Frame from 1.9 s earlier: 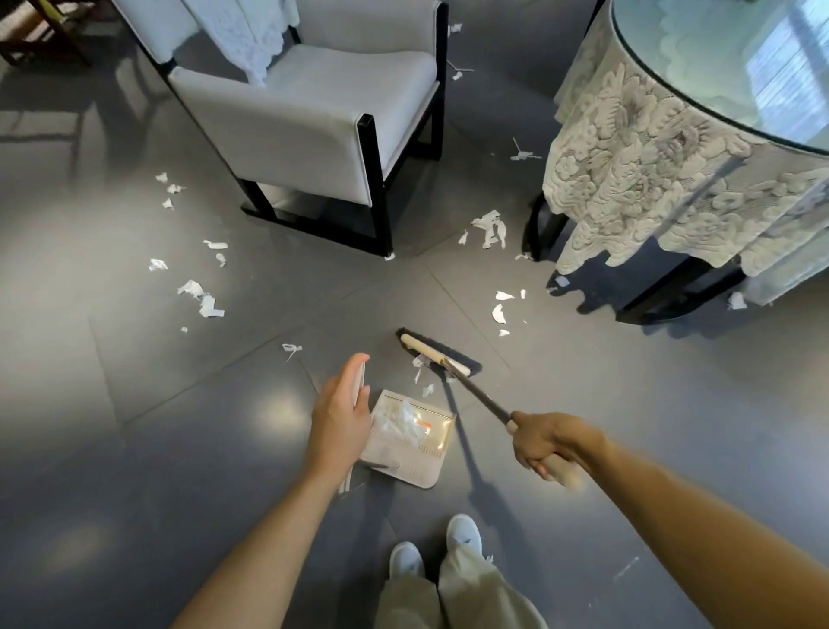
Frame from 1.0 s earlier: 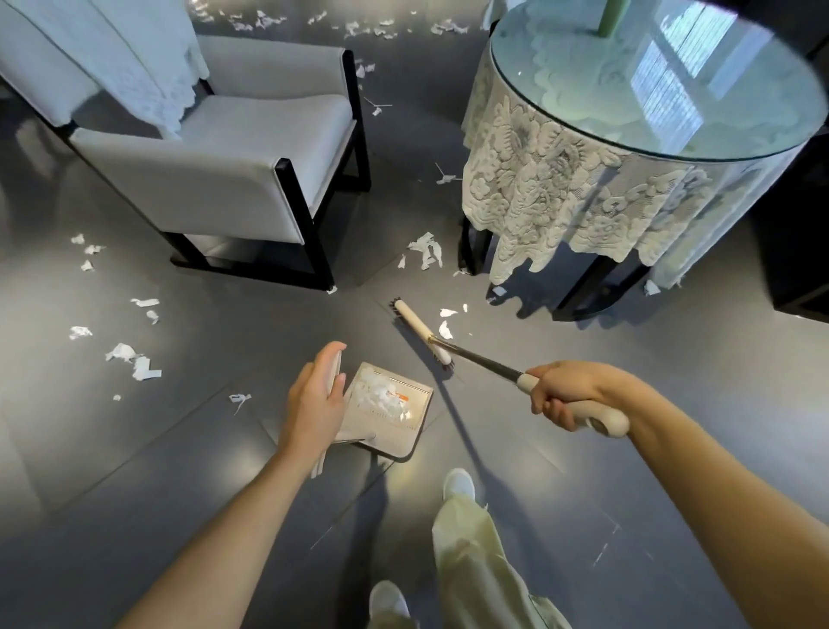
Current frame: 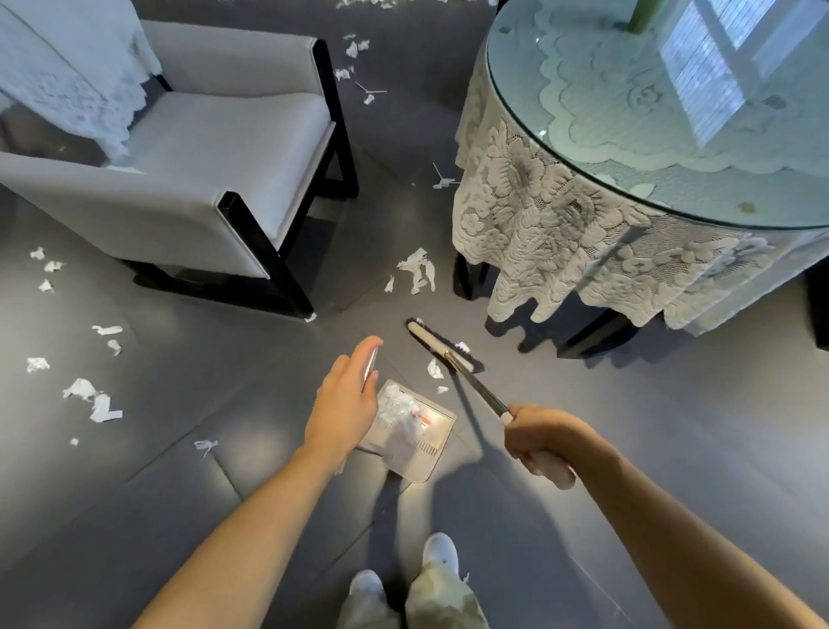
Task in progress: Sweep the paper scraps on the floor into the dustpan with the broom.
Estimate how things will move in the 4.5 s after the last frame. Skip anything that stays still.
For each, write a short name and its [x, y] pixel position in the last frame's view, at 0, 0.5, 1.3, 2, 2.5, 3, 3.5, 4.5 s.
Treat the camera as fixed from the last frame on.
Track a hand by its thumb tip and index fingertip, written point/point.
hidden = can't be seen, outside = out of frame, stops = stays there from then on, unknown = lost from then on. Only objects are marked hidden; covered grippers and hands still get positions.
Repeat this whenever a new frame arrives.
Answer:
broom with metal shaft and white grip: [479, 388] [489, 379] [442, 440] [292, 446] [8, 537] outside outside outside
beige long-handled dustpan: [407, 432] [389, 445] [371, 453] [190, 560] outside outside outside outside
pile of white paper scraps: [407, 414] [385, 421] [369, 434] [183, 543] outside outside outside outside
left hand: [370, 371]/[380, 341] [349, 386]/[358, 356] [306, 402]/[310, 371] [80, 557]/[72, 517] outside outside outside outside
right hand: [517, 453]/[511, 451] [541, 432]/[529, 425] [515, 494]/[499, 489] [356, 469]/[341, 458] [66, 560]/[39, 584] outside outside outside

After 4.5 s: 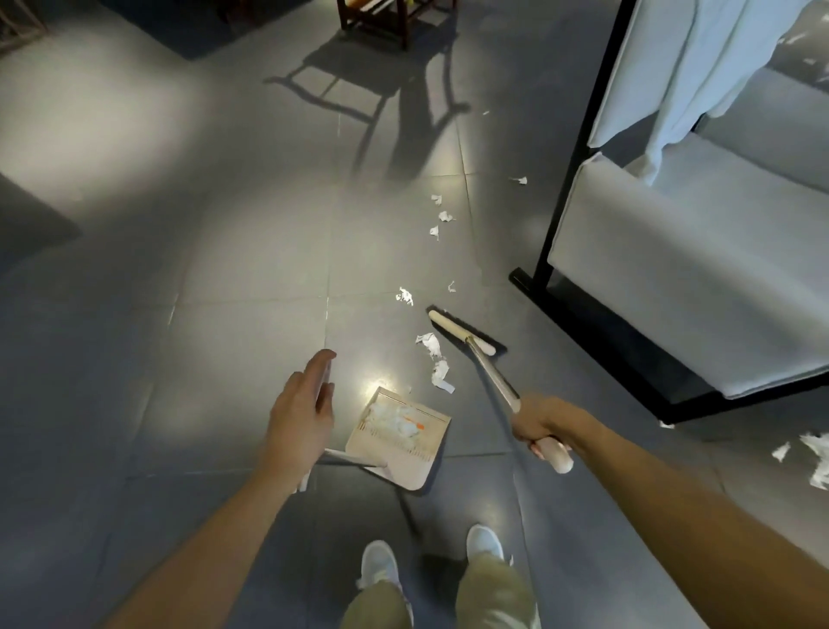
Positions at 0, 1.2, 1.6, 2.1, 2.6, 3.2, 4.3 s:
broom with metal shaft and white grip: [495, 376] [441, 238] [420, 211] [334, 154] [398, 87] [402, 82] [506, 2]
beige long-handled dustpan: [398, 438] [327, 287] [315, 235] [288, 189] [316, 123] [350, 76] [432, 12]
pile of white paper scraps: [398, 421] [331, 275] [322, 226] [293, 177] [321, 116] [353, 69] [437, 6]
left hand: [329, 383]/[331, 352] [269, 235]/[276, 209] [281, 181]/[290, 160] [280, 142]/[292, 124] [296, 84]/[307, 71] [341, 41]/[351, 28] outside
right hand: [526, 435]/[524, 439] [468, 273]/[464, 274] [434, 243]/[430, 248] [372, 158]/[368, 165] [409, 109]/[407, 115] [405, 102]/[406, 103] [511, 18]/[508, 19]

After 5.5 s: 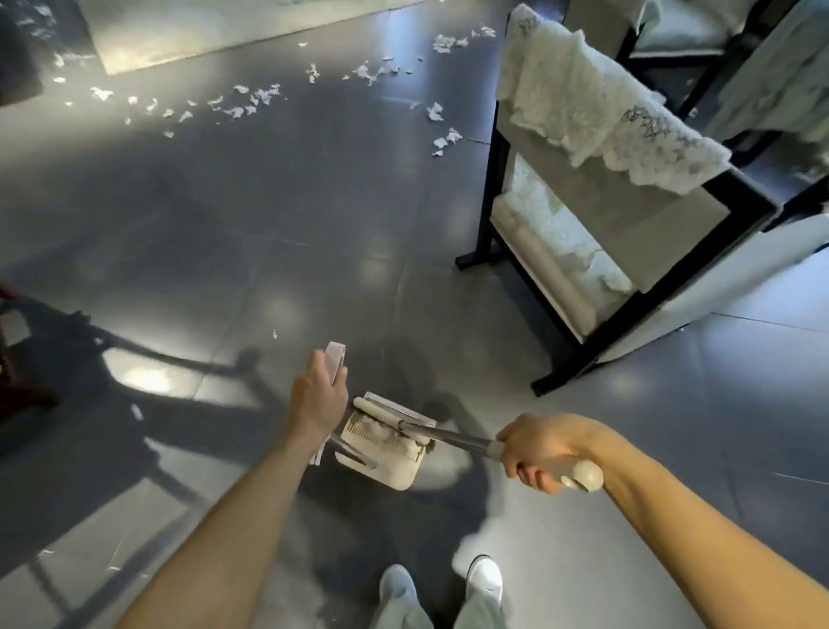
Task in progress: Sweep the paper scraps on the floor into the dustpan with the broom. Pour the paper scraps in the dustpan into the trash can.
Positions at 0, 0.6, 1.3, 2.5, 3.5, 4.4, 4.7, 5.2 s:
broom with metal shaft and white grip: [453, 438] [403, 186] outside outside outside outside outside outside
beige long-handled dustpan: [383, 444] [327, 226] outside outside outside outside outside outside
pile of white paper scraps: [382, 429] [327, 206] outside outside outside outside outside outside
left hand: [340, 366]/[329, 370] [267, 174]/[259, 181] outside outside outside outside outside outside
right hand: [513, 473]/[489, 472] [462, 195]/[448, 201] [388, 5]/[382, 1] outside outside outside outside outside

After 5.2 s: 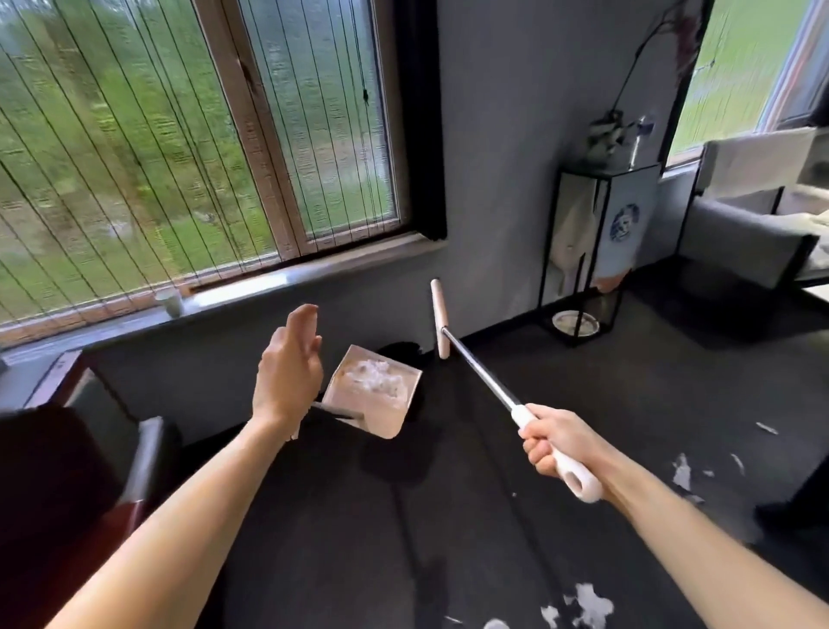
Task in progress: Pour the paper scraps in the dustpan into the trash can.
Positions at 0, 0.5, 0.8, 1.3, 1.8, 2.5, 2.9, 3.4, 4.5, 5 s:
broom with metal shaft and white grip: [483, 372] [474, 282] [474, 264] [483, 248] [482, 260] [476, 277] [478, 288] [482, 279] [592, 407] outside
beige long-handled dustpan: [372, 392] [368, 264] [376, 280] [391, 276] [397, 272] [393, 272] [402, 296] [399, 252] [525, 452] outside
pile of white paper scraps: [376, 377] [375, 278] [385, 298] [400, 297] [406, 297] [408, 317] [404, 325] [400, 336] [400, 336] hidden
left hand: [313, 339]/[313, 309] [371, 294]/[388, 265] [393, 308]/[413, 296] [422, 304]/[410, 307] [427, 315]/[410, 306] [425, 332]/[406, 320] [431, 362]/[413, 352] [414, 270]/[394, 276] [551, 370]/[567, 350] outside
right hand: [523, 438]/[534, 424] [501, 322]/[499, 308] [495, 303]/[495, 290] [497, 286]/[497, 275] [493, 296]/[496, 284] [486, 313]/[490, 303] [490, 330]/[491, 316] [493, 317]/[499, 306] [581, 458]/[586, 459] outside

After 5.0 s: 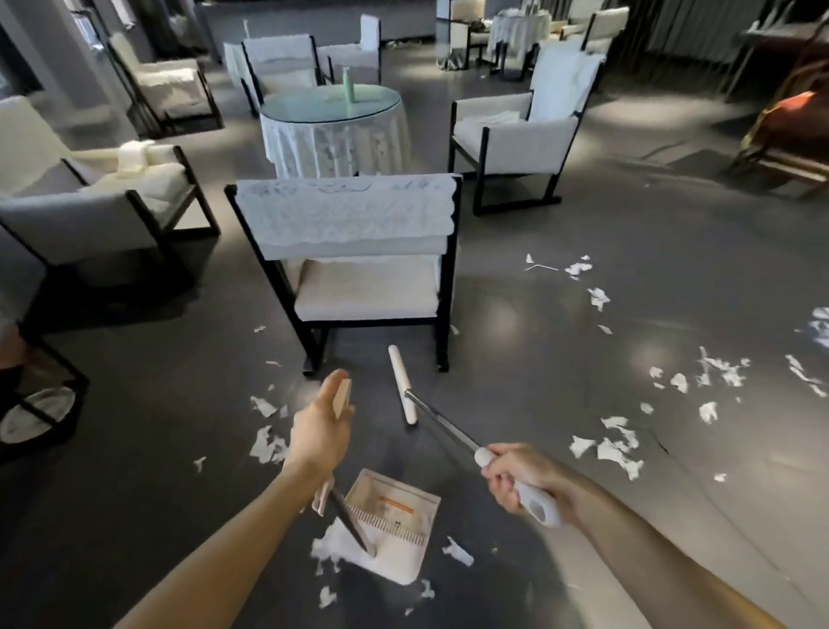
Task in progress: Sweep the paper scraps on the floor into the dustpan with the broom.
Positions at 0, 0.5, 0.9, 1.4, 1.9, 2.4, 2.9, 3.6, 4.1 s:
broom with metal shaft and white grip: [448, 427] [600, 309] [594, 220] [582, 154] [532, 122] [489, 99] [459, 94] [447, 101] [445, 98]
beige long-handled dustpan: [385, 525] [553, 342] [563, 235] [562, 170] [526, 134] [483, 110] [450, 100] [434, 101] [436, 102]
left hand: [345, 403]/[344, 370] [511, 263]/[508, 240] [541, 184]/[543, 167] [534, 138]/[536, 124] [499, 111]/[496, 101] [461, 89]/[456, 82] [434, 87]/[430, 81] [420, 98]/[418, 91] [421, 100]/[419, 93]
right hand: [486, 479]/[485, 460] [628, 347]/[632, 331] [614, 242]/[613, 232] [599, 167]/[599, 159] [546, 129]/[544, 125] [500, 107]/[500, 102] [469, 98]/[466, 98] [456, 103]/[453, 106] [451, 100]/[450, 102]

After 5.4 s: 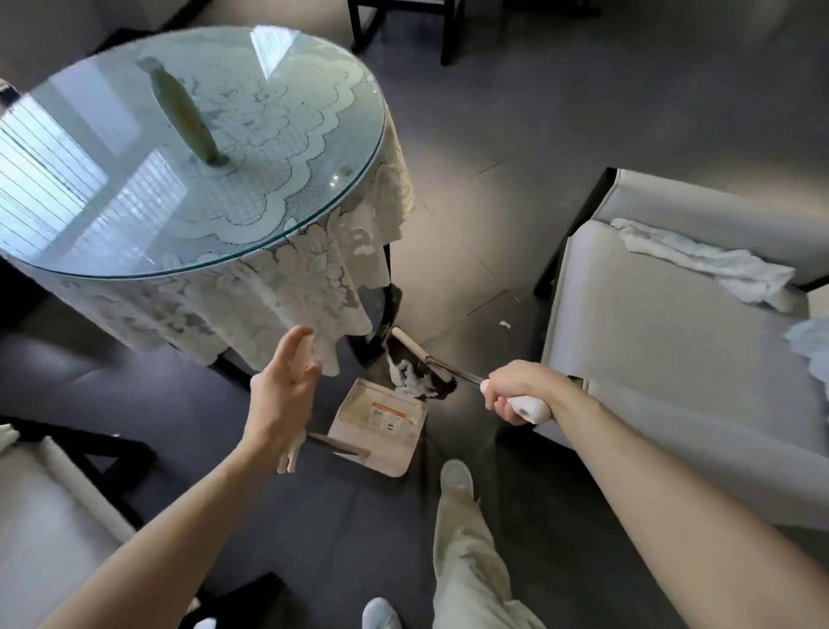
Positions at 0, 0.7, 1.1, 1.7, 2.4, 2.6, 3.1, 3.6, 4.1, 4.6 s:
broom with metal shaft and white grip: [457, 372] [527, 266] [515, 304] [377, 595] [276, 435] [285, 380] [290, 420] outside [359, 564] [420, 587]
beige long-handled dustpan: [377, 428] [444, 292] [426, 320] outside [177, 580] [175, 514] [162, 537] outside outside outside
crumpled clump of white paper scraps: [411, 379] hidden hidden hidden [350, 470] [350, 470] [350, 470] [350, 470] [350, 470] [355, 486]
left hand: [313, 362]/[313, 330] [387, 263]/[392, 233] [384, 280]/[391, 248] [179, 582]/[172, 549] [54, 541]/[32, 504] [71, 487]/[45, 457] [71, 522]/[55, 488] outside outside outside
right hand: [490, 407]/[488, 404] [541, 300]/[537, 296] [541, 348]/[534, 349] outside [301, 485]/[302, 461] [302, 431]/[309, 413] [330, 475]/[324, 442] outside [434, 604]/[396, 562] [512, 628]/[469, 577]

